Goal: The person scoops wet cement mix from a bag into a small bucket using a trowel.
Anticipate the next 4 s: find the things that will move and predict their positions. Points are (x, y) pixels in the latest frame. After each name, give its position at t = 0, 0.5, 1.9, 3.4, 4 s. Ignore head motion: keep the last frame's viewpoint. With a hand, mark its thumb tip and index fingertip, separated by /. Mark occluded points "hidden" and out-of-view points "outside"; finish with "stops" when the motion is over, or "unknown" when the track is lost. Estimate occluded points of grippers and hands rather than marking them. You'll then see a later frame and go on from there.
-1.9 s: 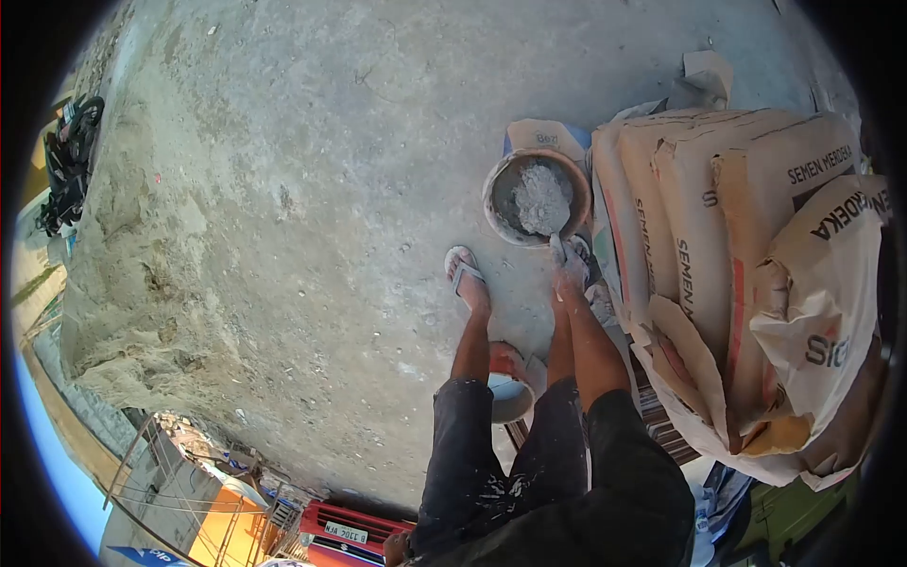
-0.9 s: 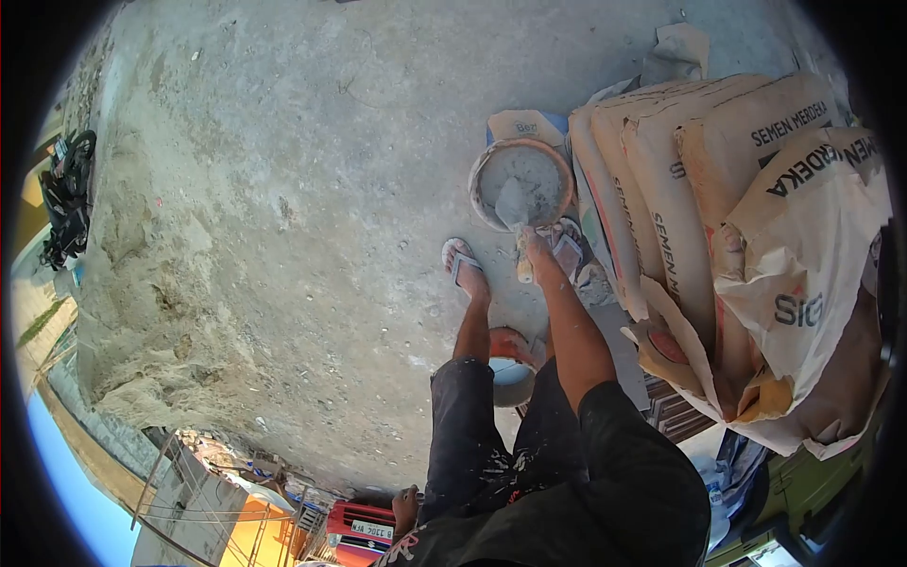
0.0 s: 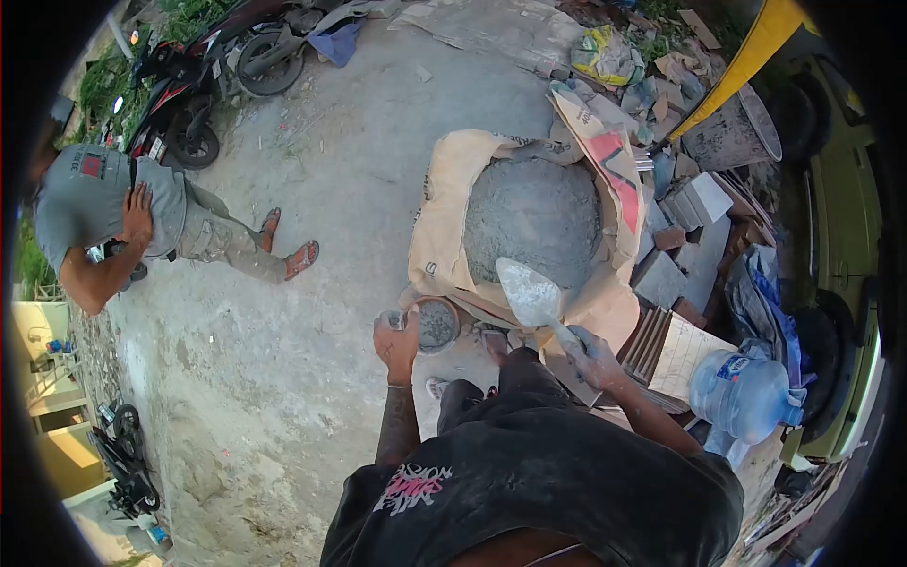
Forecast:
metal cement trowel: (537, 302) (521, 198) (530, 235) (440, 328) (432, 327)
left hand: (416, 313)/(398, 319) (446, 246)/(437, 241) (396, 316)/(388, 324) (471, 500)/(477, 506) (465, 494)/(472, 501)
right hand: (562, 345)/(561, 332) (529, 222)/(535, 221) (559, 255)/(554, 253) (452, 341)/(454, 333) (443, 335)/(449, 331)

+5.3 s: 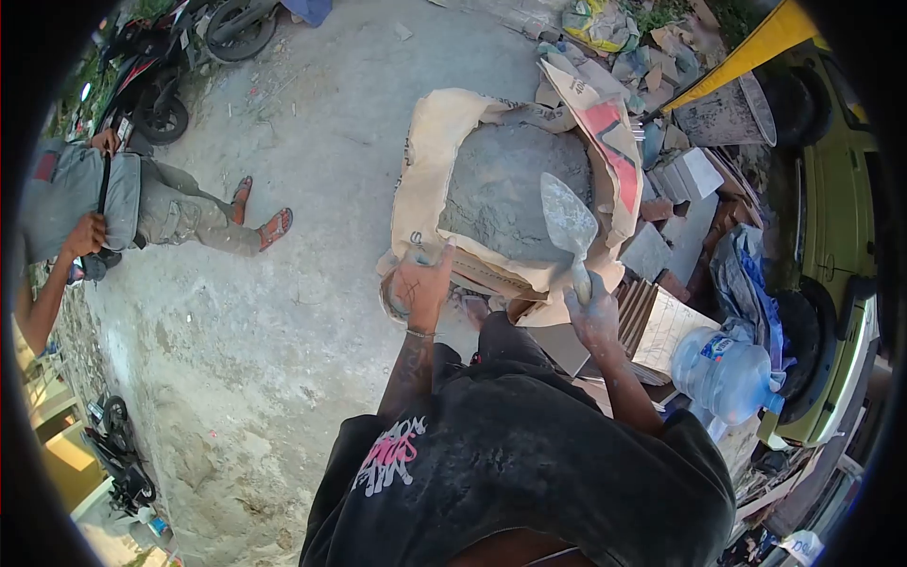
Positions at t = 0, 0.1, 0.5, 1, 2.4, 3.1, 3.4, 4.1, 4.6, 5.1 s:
metal cement trowel: (571, 230) (588, 209) (543, 180) (537, 237) (442, 292) (409, 297) (418, 291) (418, 320) (529, 225) (495, 159)
left hand: (448, 244)/(423, 257) (466, 241)/(440, 261) (474, 245)/(462, 256) (478, 255)/(467, 265) (403, 420)/(410, 421) (453, 492)/(457, 496) (447, 489)/(453, 491) (435, 464)/(440, 464) (438, 294)/(427, 306) (463, 257)/(454, 260)
right hand: (573, 290)/(587, 274) (588, 278)/(603, 266) (552, 222)/(562, 212) (537, 244)/(542, 233) (486, 320)/(488, 313) (425, 307)/(432, 300) (432, 304)/(435, 297) (435, 328)/(445, 328) (554, 266)/(554, 254) (517, 179)/(522, 173)

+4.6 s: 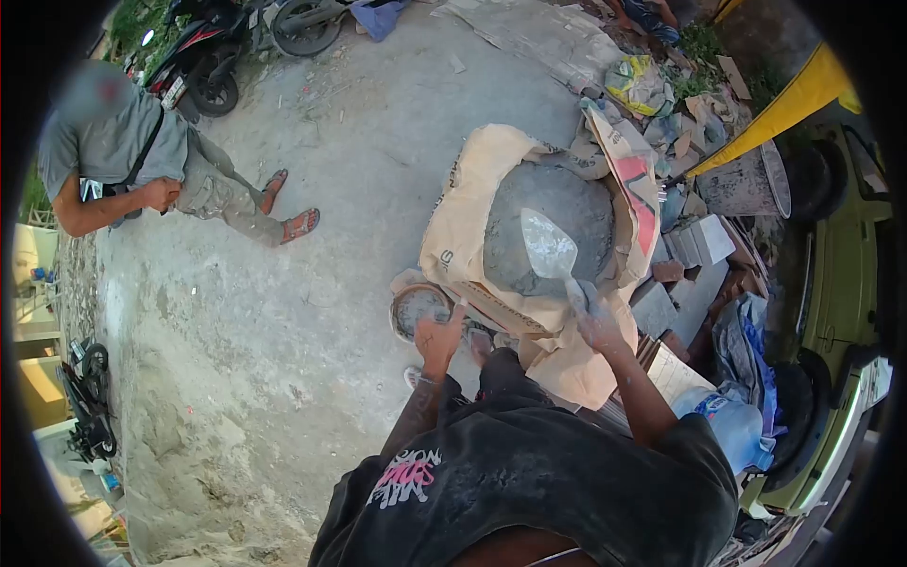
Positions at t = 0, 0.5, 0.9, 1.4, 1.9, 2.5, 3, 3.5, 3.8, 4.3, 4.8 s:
metal cement trowel: (554, 255) (531, 193) (525, 255) (538, 265) (543, 245) (511, 272) (427, 323) (425, 321) (416, 317) (436, 330) (439, 345)
left hand: (459, 305)/(445, 317) (487, 276)/(479, 278) (493, 263)/(482, 267) (497, 273)/(486, 275) (479, 309)/(471, 313) (398, 415)/(392, 424) (395, 470)/(400, 472) (423, 493)/(425, 497) (420, 491)/(424, 494) (423, 486)/(427, 489) (375, 430)/(379, 440)
right hand: (572, 294)/(572, 285) (547, 214)/(552, 211) (527, 265)/(527, 255) (535, 267)/(533, 264) (568, 266)/(567, 264) (555, 310)/(549, 298) (448, 338)/(448, 332) (442, 328)/(443, 319) (430, 324)/(432, 316) (443, 331)/(448, 335) (461, 373)/(473, 364)

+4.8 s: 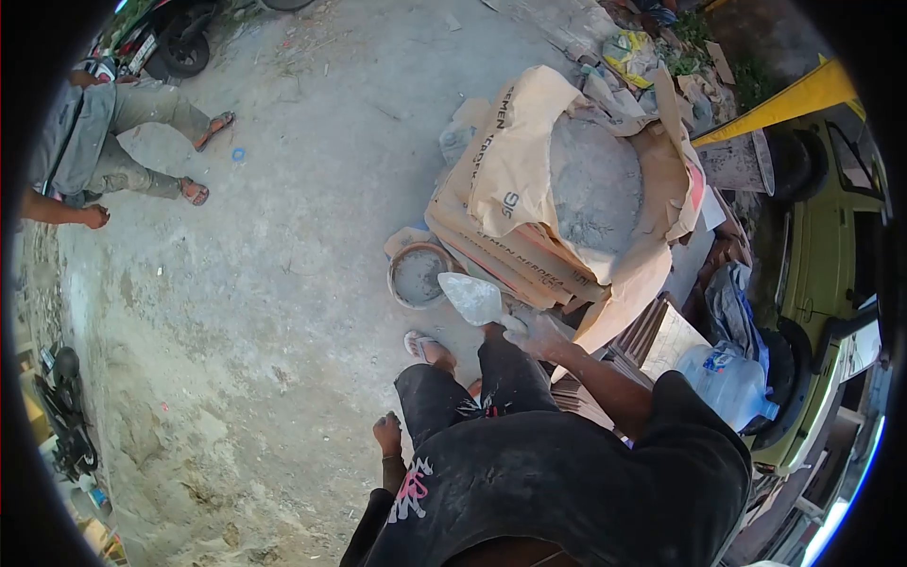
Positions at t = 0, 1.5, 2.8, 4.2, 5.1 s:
metal cement trowel: (479, 303) (778, 174) (775, 136) (749, 163) (654, 197)
torn-open paper cement bag: (588, 198) (637, 179) (618, 196) stops
left hand: (390, 410)/(396, 420) (554, 71)/(547, 60) (609, 224)/(612, 243) (618, 177)/(597, 181) (561, 181)/(540, 188)
right hand: (508, 333)/(517, 323) (759, 209)/(756, 205) (767, 193)/(761, 183) (734, 202)/(734, 196) (664, 234)/(668, 230)

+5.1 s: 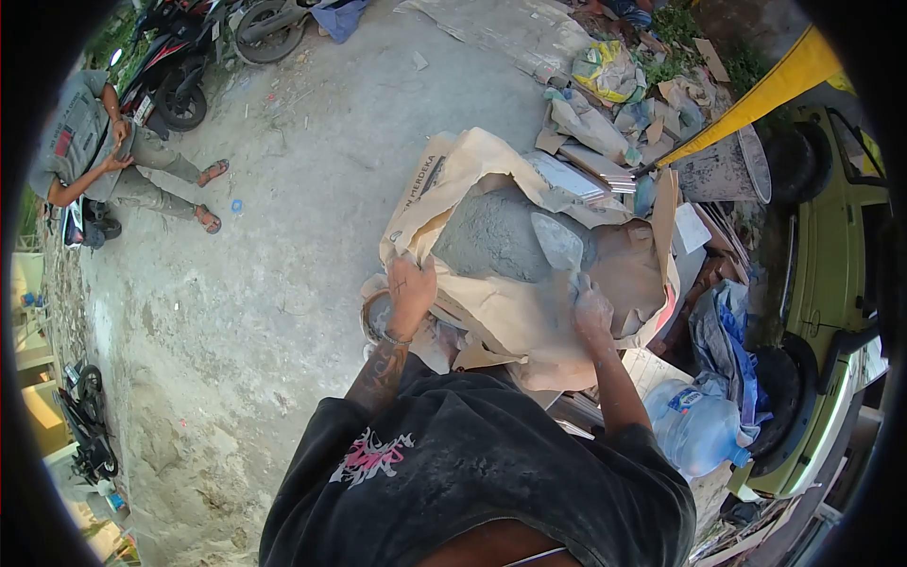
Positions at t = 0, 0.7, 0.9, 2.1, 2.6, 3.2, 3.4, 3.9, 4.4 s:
metal cement trowel: (563, 249) (514, 270) (507, 277) (443, 315) (388, 329) (390, 312) (392, 325) (395, 324) (387, 353)
torn-open paper cement bag: (531, 255) (531, 248) (531, 250) (516, 269) stops
left hand: (431, 259)/(418, 265) (445, 252)/(431, 255) (444, 253)/(430, 256) (325, 433)/(333, 444) (378, 499)/(385, 506) (417, 518)/(420, 528) (413, 516)/(417, 526) (411, 514)/(414, 524) (381, 488)/(382, 497)
right hand: (573, 288)/(581, 282) (510, 265)/(516, 267) (502, 273)/(503, 273) (475, 348)/(491, 354) (405, 338)/(413, 336) (404, 319)/(409, 312) (407, 325)/(412, 318) (402, 332)/(409, 334) (402, 361)/(409, 362)

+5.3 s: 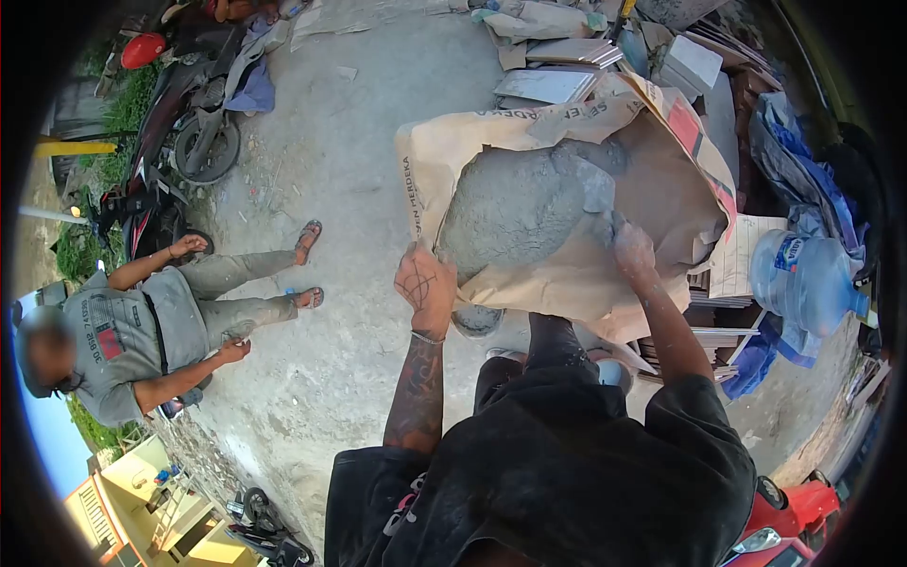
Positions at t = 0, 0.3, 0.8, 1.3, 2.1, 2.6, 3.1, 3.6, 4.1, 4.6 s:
metal cement trowel: (598, 194) (545, 227) (507, 243) (538, 238) (465, 357) (485, 302) (475, 307) (489, 311) (479, 327) (479, 347)
left hand: (445, 253)/(432, 251) (445, 231)/(437, 231) (436, 236)/(427, 235) (433, 284)/(418, 278) (492, 455)/(500, 457) unknown
right hand: (610, 226)/(616, 222) (548, 229)/(548, 219) (545, 251)/(542, 244) (572, 254)/(577, 255) (498, 373)/(504, 371) (504, 307)/(505, 299) (490, 307)/(490, 299) (500, 321)/(502, 315) (487, 329)/(491, 338) (503, 357)/(506, 354)

